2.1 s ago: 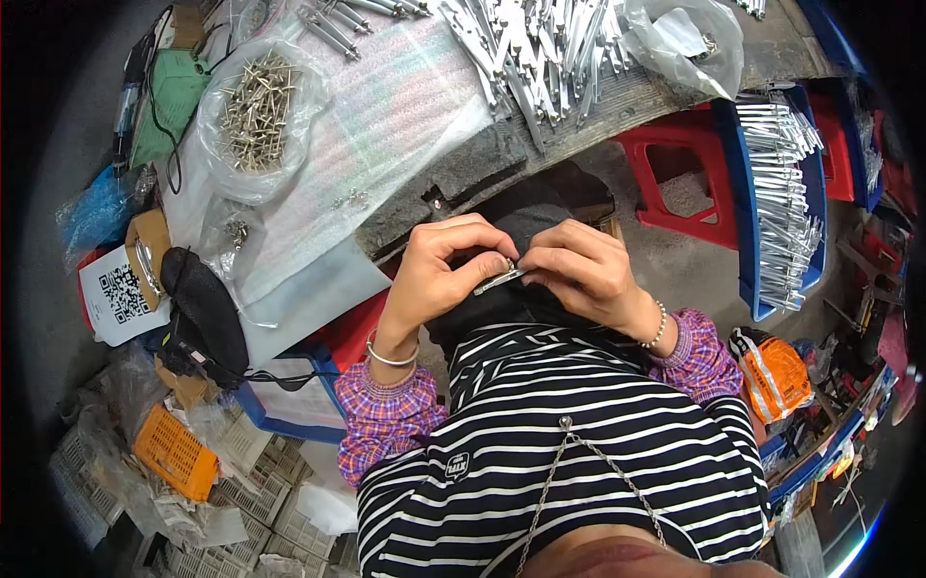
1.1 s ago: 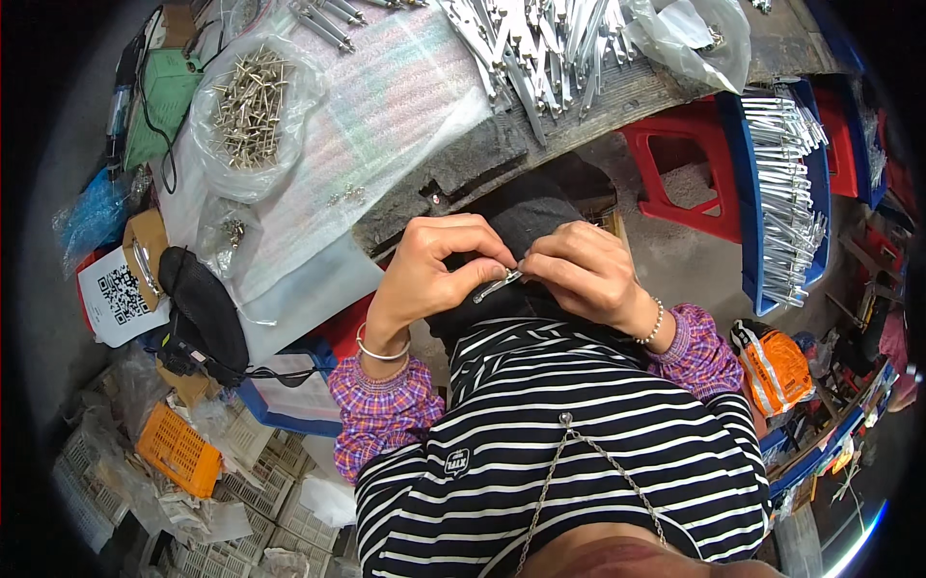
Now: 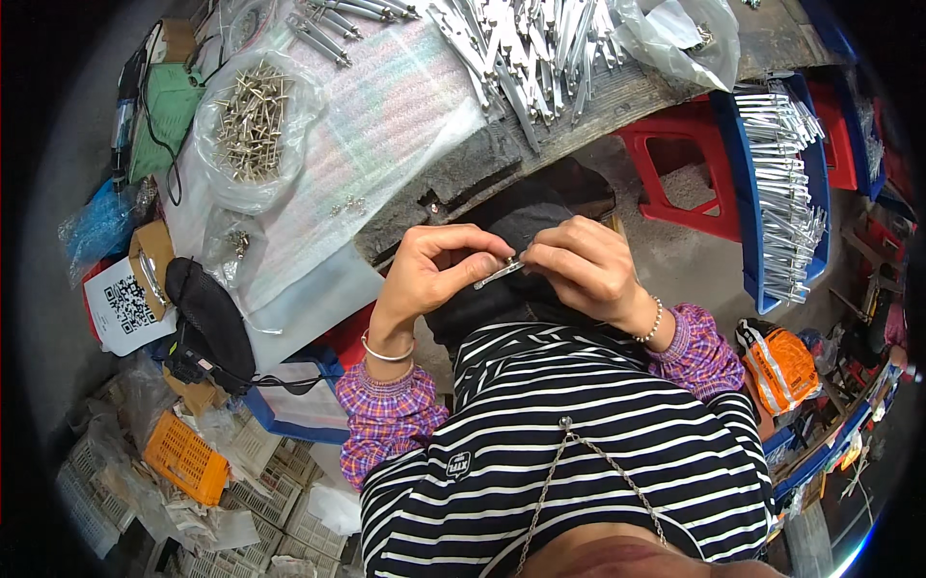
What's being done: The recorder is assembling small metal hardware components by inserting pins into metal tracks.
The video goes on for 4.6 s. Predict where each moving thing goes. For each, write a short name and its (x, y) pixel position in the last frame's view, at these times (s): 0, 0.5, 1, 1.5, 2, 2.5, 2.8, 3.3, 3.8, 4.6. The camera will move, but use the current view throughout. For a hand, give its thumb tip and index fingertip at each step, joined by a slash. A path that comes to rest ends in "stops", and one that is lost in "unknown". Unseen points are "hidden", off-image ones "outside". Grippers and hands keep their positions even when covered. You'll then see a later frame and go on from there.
silver metal compass leg: (498, 275) (501, 255) (496, 257) (491, 270) (487, 269) (483, 263) (479, 260) (477, 261) (476, 268) (486, 268)
left hand: (492, 262)/(502, 254) (498, 262)/(509, 246) (497, 251)/(504, 239) (502, 257)/(504, 255) (501, 250)/(501, 251) (486, 256)/(496, 250) (492, 268)/(490, 247) (493, 266)/(488, 250) (488, 268)/(483, 253) (491, 275)/(487, 263)

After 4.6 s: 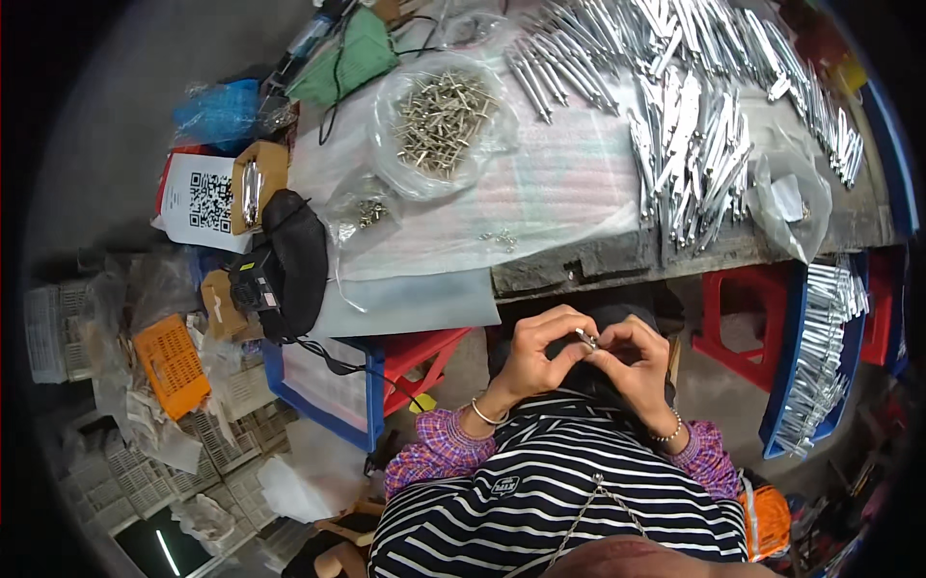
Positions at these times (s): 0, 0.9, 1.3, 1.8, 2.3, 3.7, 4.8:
silver metal compass leg: (586, 338) (522, 328) (516, 325) (517, 318) (526, 336) (550, 340) (565, 305)
threaded metal rod with center wheel: hidden hidden hidden (567, 236) (575, 346) (569, 353) hidden
left hand: (589, 345)/(590, 334) (513, 323)/(517, 315) (513, 315)/(516, 308) (514, 309)/(517, 303) (527, 333)/(528, 326) unknown
right hand: (590, 352)/(603, 341) (465, 144)/(449, 135) (460, 135)/(457, 130) (571, 238)/(560, 215) (583, 361)/(582, 347) (577, 369)/(580, 356) (590, 351)/(591, 336)

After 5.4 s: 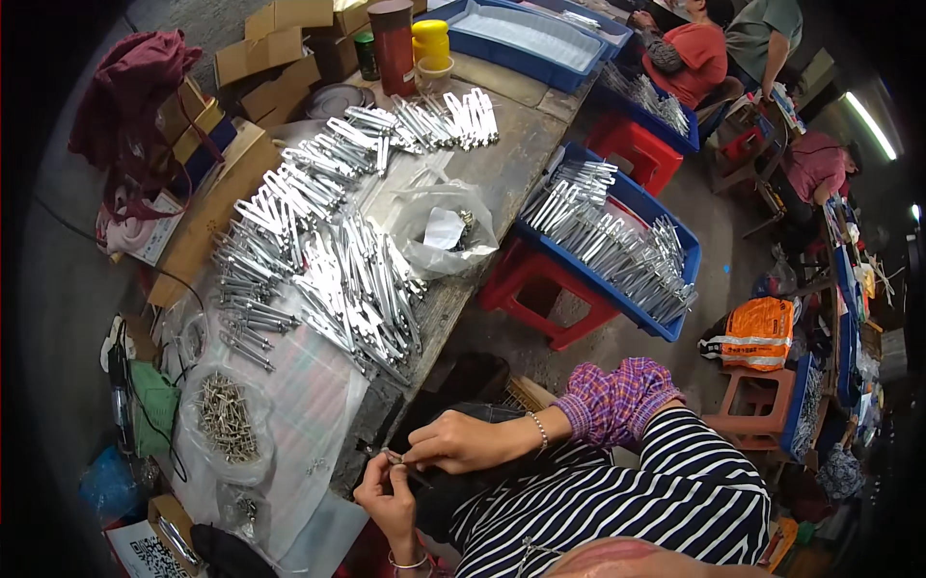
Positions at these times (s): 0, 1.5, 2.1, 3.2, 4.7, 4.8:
silver metal compass leg: (392, 458) (433, 410) (464, 277) hidden (294, 525) (298, 527)
threaded metal rod with center wheel: (409, 468) hidden hidden hidden (324, 537) (329, 539)
left hand: (397, 463)/(398, 458) (424, 431)/(416, 420) (464, 282)/(455, 277) (469, 230)/(473, 224) (303, 507)/(295, 497) (307, 509)/(299, 499)
right hand: (427, 467)/(410, 461) (438, 418)/(431, 416) (462, 406)/(445, 403) (480, 431)/(469, 429) (333, 441)/(322, 446) (326, 447)/(316, 451)

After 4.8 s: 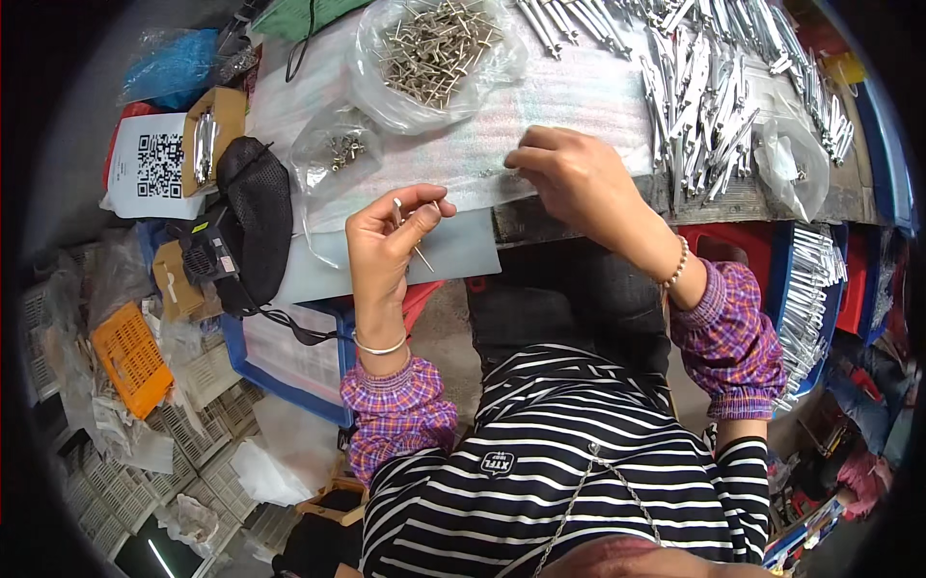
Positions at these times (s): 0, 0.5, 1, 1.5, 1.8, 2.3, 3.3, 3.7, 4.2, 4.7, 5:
silver metal compass leg: (399, 217) (404, 224) (443, 222) (551, 243) (558, 246) (570, 260) (542, 241) (541, 228) (582, 230) (598, 250) (597, 248)
threaded metal rod with center wheel: (422, 259) (427, 267) (467, 269) (561, 289) (563, 291) (572, 296) (554, 278) (555, 271) (594, 275) (607, 290) (608, 286)
small metal pivot pin: (437, 205) (440, 214) (486, 216) (591, 253) (593, 255) (596, 266) (573, 245) (573, 233) (612, 238) (624, 255) (624, 253)
silver metal compass leg: hidden hidden hidden hidden hidden hidden hidden hidden (659, 275) (631, 287) (645, 283)
left hand: (437, 207)/(436, 189) (443, 219)/(441, 201) (488, 222)/(486, 204) (588, 259)/(590, 240) (591, 267)/(593, 247) (590, 272)/(598, 257) (570, 244)/(570, 237) (571, 235)/(570, 229) (613, 238)/(611, 231) (621, 256)/(622, 247) (621, 253)/(623, 242)
right hand: (536, 172)/(520, 164) (498, 177)/(496, 176) (552, 205)/(542, 196) (613, 256)/(600, 241) (611, 258)/(598, 242) (607, 265)/(596, 246) (636, 99)/(654, 97) (671, 97)/(670, 77) (678, 249)/(651, 243) (643, 272)/(622, 260) (655, 266)/(627, 254)

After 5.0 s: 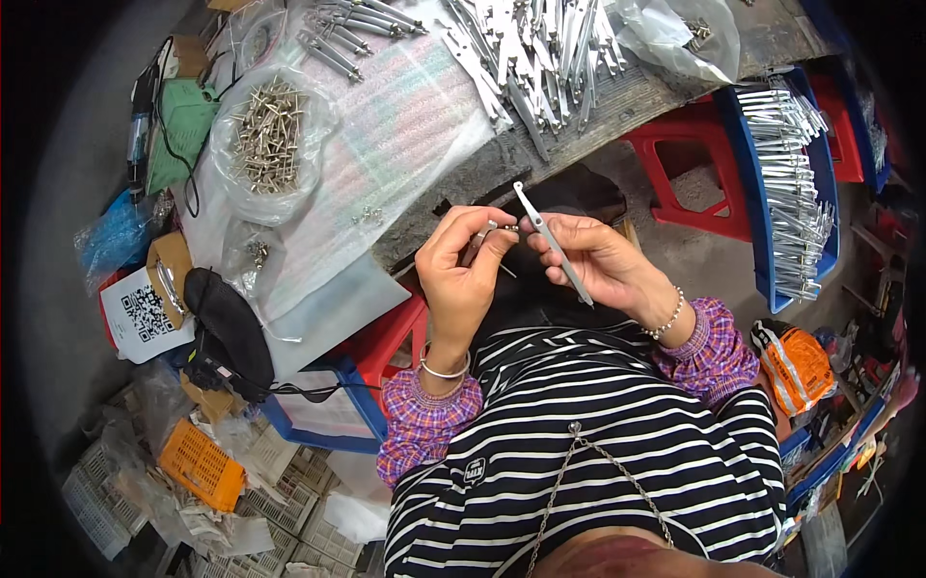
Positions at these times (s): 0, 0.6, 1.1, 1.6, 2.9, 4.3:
silver metal compass leg: (479, 238) (469, 241) (472, 242) (469, 237) (500, 257) (496, 255)
threaded metal rod with center wheel: (506, 270) (499, 272) (506, 271) (505, 275) hidden (515, 300)
silver metal compass leg: (554, 246) (537, 250) (536, 256) (532, 255) (543, 261) (545, 281)
left hand: (509, 230)/(503, 219) (503, 232)/(496, 223) (505, 230)/(499, 225) (500, 231)/(492, 224) (515, 248)/(515, 239) (530, 272)/(525, 242)
right hand: (555, 225)/(523, 224) (540, 242)/(524, 226) (537, 241)/(520, 232) (535, 248)/(519, 232) (541, 241)/(522, 240) (537, 276)/(514, 265)

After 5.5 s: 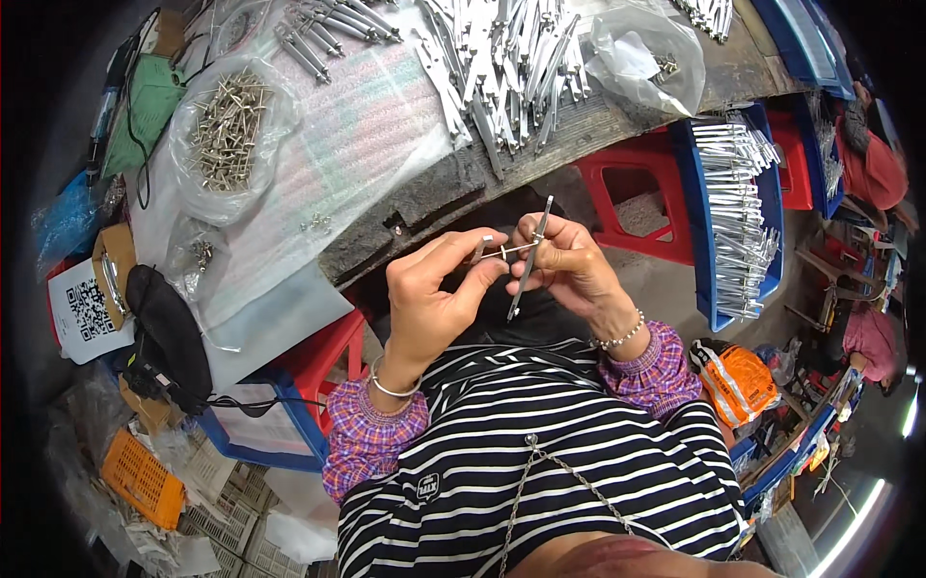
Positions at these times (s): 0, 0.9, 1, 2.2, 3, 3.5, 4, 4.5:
silver metal compass leg: (479, 251) (479, 257) (478, 255) (459, 264) (476, 254) stops
threaded metal rod with center wheel: (503, 251) (501, 254) (501, 254) (487, 263) (501, 246) (495, 260) (494, 249) (489, 257)
silver metal compass leg: (531, 257) (522, 253) (523, 253) (506, 268) (511, 258) (504, 258) (506, 253) (500, 258)
left hand: (494, 261)/(494, 237) (493, 261)/(492, 240) (492, 262)/(491, 240) (486, 265)/(487, 251) (476, 259)/(471, 238) (480, 266)/(476, 251) (480, 258)/(474, 239) (478, 261)/(473, 248)
right hand: (535, 246)/(520, 230) (525, 248)/(523, 233) (524, 250)/(522, 235) (504, 267)/(502, 255) (506, 256)/(497, 235) (498, 272)/(496, 248) (497, 262)/(494, 236) (493, 267)/(490, 244)

